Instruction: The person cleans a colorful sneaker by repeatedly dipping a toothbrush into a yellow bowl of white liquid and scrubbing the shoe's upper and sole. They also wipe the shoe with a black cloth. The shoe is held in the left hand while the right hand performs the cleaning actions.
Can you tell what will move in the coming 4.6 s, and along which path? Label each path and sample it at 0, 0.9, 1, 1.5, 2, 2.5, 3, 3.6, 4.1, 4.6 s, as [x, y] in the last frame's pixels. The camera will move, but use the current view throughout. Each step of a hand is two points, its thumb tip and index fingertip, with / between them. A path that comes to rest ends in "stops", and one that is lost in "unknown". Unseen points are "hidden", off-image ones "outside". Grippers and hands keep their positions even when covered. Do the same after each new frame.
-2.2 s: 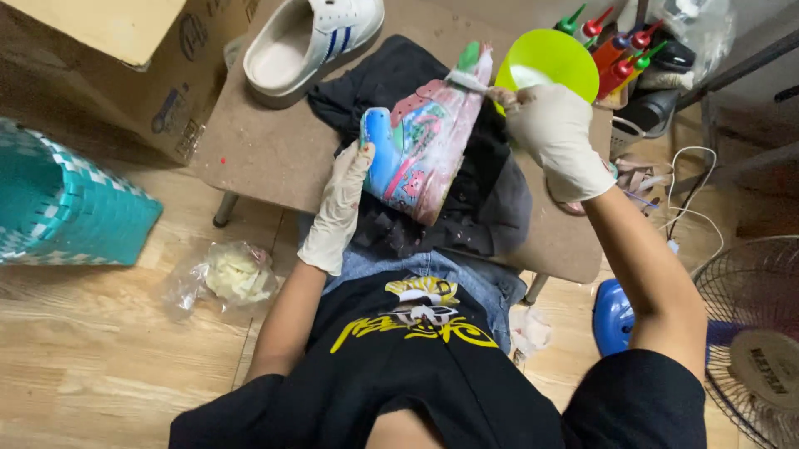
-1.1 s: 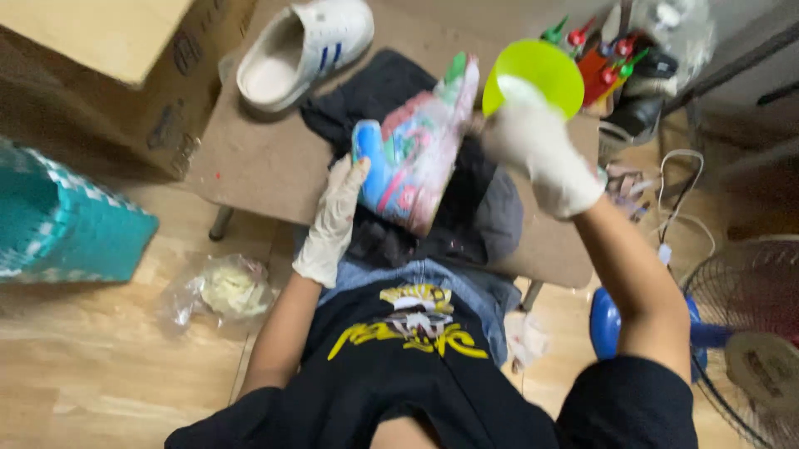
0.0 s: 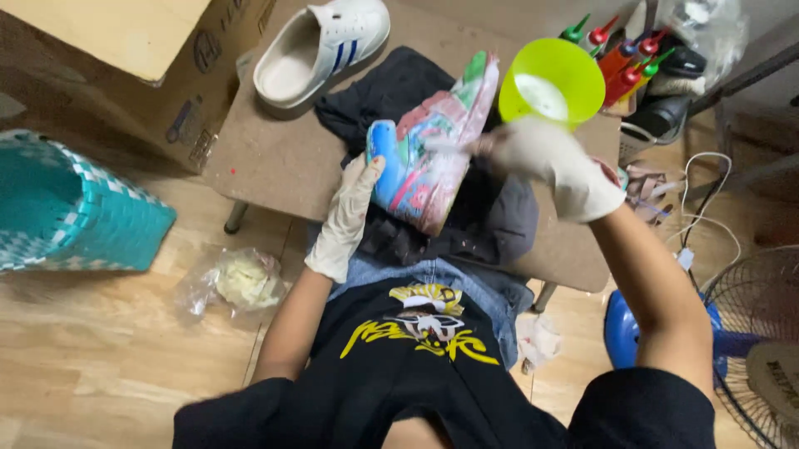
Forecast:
colorful high-top sneaker: [431, 152] [435, 150] [434, 154] [430, 153] [435, 151] [432, 152] [432, 151] [421, 143] [402, 112] [406, 117]
white toothbrush: [461, 146] [484, 92] [466, 135] [463, 173] [463, 172] [461, 175] [471, 180] [489, 159] [477, 157] [443, 163]
left hand: [376, 162]/[387, 147] [386, 163]/[390, 145] [389, 165]/[394, 153] [386, 164]/[396, 152] [388, 165]/[394, 153] [389, 165]/[392, 154] [388, 169]/[389, 152] [365, 147]/[381, 139] [324, 125]/[337, 120] [327, 126]/[342, 125]
right hand: [467, 150]/[495, 156] [486, 91]/[520, 109] [472, 135]/[498, 146] [474, 177]/[503, 191] [479, 174]/[506, 192] [473, 179]/[490, 189] [498, 184]/[504, 185] [501, 171]/[499, 194] [488, 174]/[483, 199] [453, 174]/[450, 200]

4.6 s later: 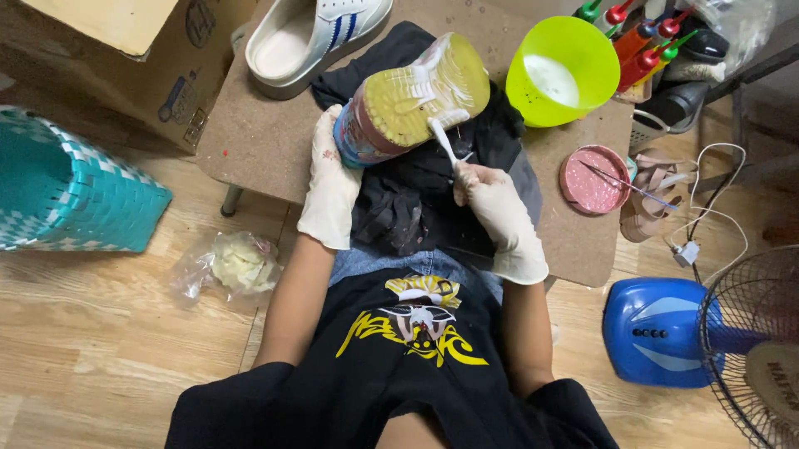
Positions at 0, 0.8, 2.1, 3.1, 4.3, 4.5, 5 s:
colorful high-top sneaker: [411, 102] [414, 107] [417, 114] [418, 115] [425, 137] stops
white toothbrush: [449, 152] [447, 145] [459, 138] [430, 143] [498, 149] [513, 143] [523, 143]
left hand: [328, 111]/[343, 110] [334, 112]/[354, 108] [338, 112]/[361, 107] [339, 113]/[362, 109] [354, 134]/[374, 135] [351, 123]/[380, 127] [353, 125]/[377, 133]
right hand: [459, 164]/[456, 191] [455, 159]/[457, 193] [466, 147]/[464, 175] [448, 167]/[440, 162] [513, 158]/[499, 186] [527, 157]/[509, 180] [512, 164]/[520, 176]

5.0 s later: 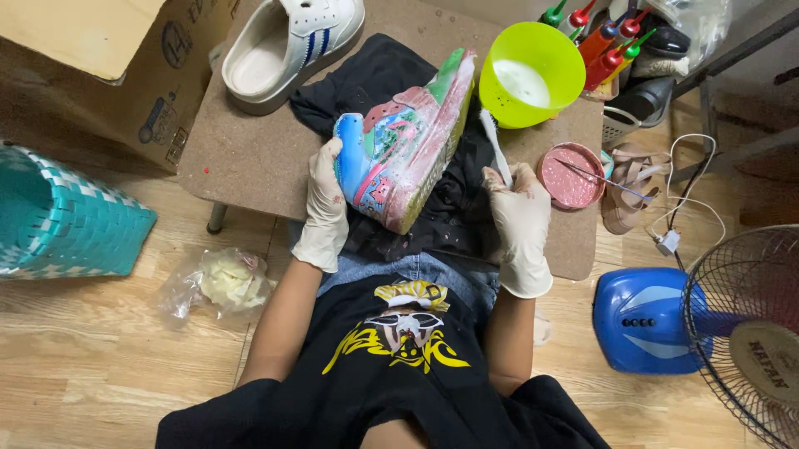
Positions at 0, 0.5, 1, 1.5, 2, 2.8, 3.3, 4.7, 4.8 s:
white toothbrush: [498, 150] [481, 142] [501, 54] [492, 58] [490, 64] [484, 77] [483, 87] [446, 160] [446, 159]
left hand: [331, 139]/[356, 146] [330, 143]/[353, 150] [333, 140]/[357, 144] [330, 142]/[356, 148] [336, 151]/[350, 146] [329, 142]/[354, 145] [340, 155]/[340, 139] [332, 142]/[353, 160] [333, 142]/[351, 157]
right hand: [488, 170]/[497, 181] [489, 161]/[480, 181] [514, 57]/[522, 94] [500, 61]/[520, 95] [498, 69]/[522, 100] [492, 81]/[519, 111] [489, 90]/[517, 111] [454, 166]/[472, 173] [455, 166]/[473, 176]

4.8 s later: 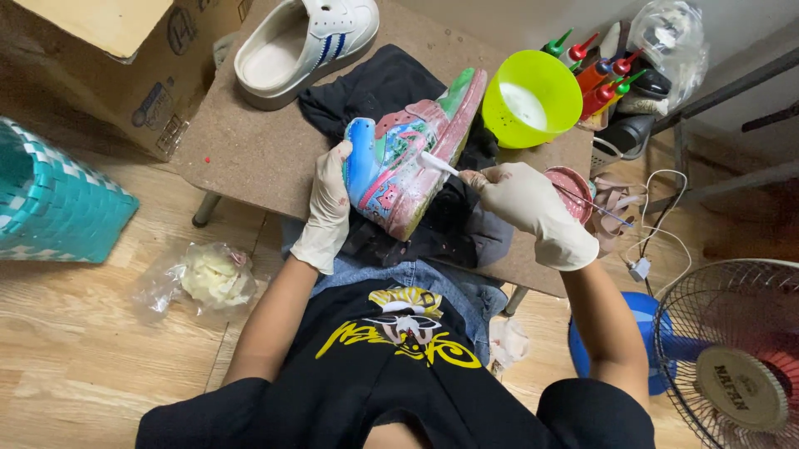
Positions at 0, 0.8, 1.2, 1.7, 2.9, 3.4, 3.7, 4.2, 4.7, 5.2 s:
white toothbrush: [452, 171] [554, 83] [539, 113] [556, 100] [472, 151] [477, 136] [471, 147] [446, 165] [560, 86] [483, 119]
left hand: [343, 145]/[359, 161] [348, 159]/[349, 143] [351, 160]/[360, 151] [351, 155]/[360, 160] [353, 158]/[359, 147] [343, 158]/[346, 143] [350, 161]/[351, 142] stops
right hand: [461, 178]/[476, 190] [563, 97]/[566, 131] [530, 115]/[555, 115] [568, 108]/[584, 138] [473, 159]/[490, 181] [475, 158]/[498, 175] [472, 166]/[494, 186] [464, 168]/[488, 184] [568, 89]/[582, 106] [507, 130]/[518, 145]

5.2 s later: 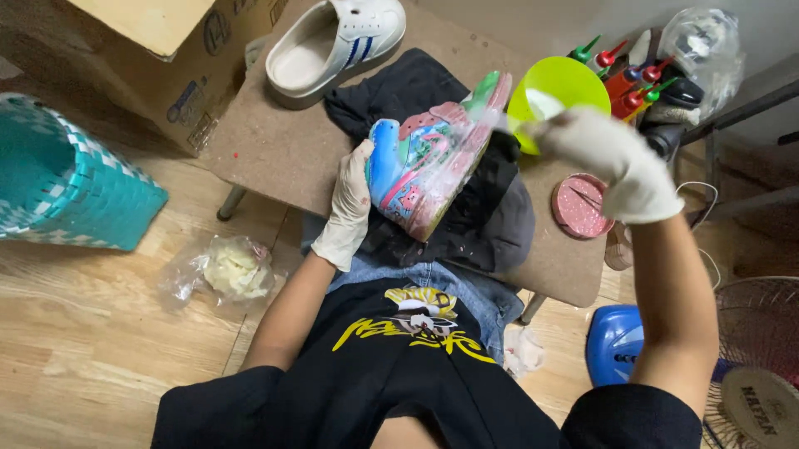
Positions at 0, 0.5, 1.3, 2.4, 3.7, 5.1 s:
white toothbrush: [506, 123] [475, 173] [504, 124] [483, 142] [459, 167] [455, 184]
right hand: [529, 135]/[539, 150] [494, 170]/[510, 182] [504, 157]/[513, 160] [514, 185]/[504, 179] [501, 149]/[504, 150] [501, 164]/[503, 157]

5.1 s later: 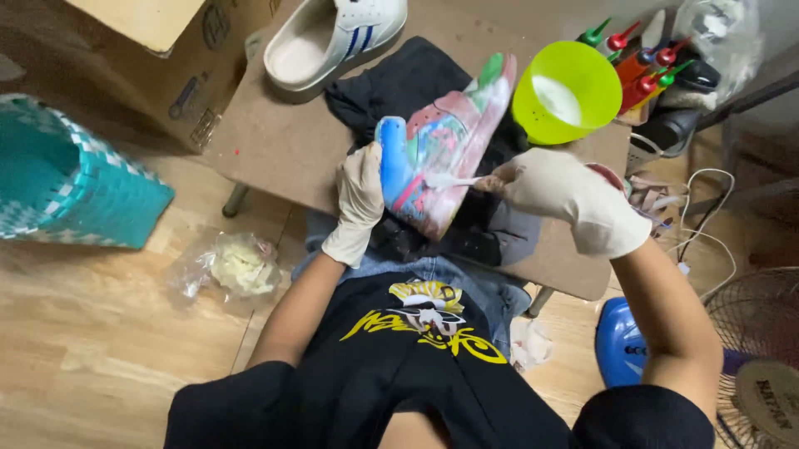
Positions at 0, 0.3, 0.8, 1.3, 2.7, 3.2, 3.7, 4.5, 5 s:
colorful high-top sneaker: [442, 150] [443, 150] [438, 144] [439, 153] [429, 151] [432, 148] [438, 151] [435, 131] [370, 133]
white toothbrush: [459, 182] [515, 129] [527, 94] hidden [584, 78] stops
black cloth: [462, 178] [462, 178] [462, 178] [462, 178] [462, 178] [462, 178] [459, 180] [443, 190] [472, 169]
left hand: [380, 155]/[378, 142] [376, 156]/[380, 157] [375, 146]/[374, 138] [380, 158]/[377, 142] [369, 155]/[372, 148] [362, 151]/[371, 143] [371, 158]/[380, 144] [382, 139]/[397, 134] [327, 162]/[316, 123]
right hand: [506, 161]/[509, 153] [508, 146]/[515, 148] [538, 129]/[547, 138] [600, 100]/[633, 78] [691, 260]/[679, 180] [562, 221]/[588, 176] [468, 201]/[503, 181] [526, 174]/[521, 170] [586, 137]/[573, 128]

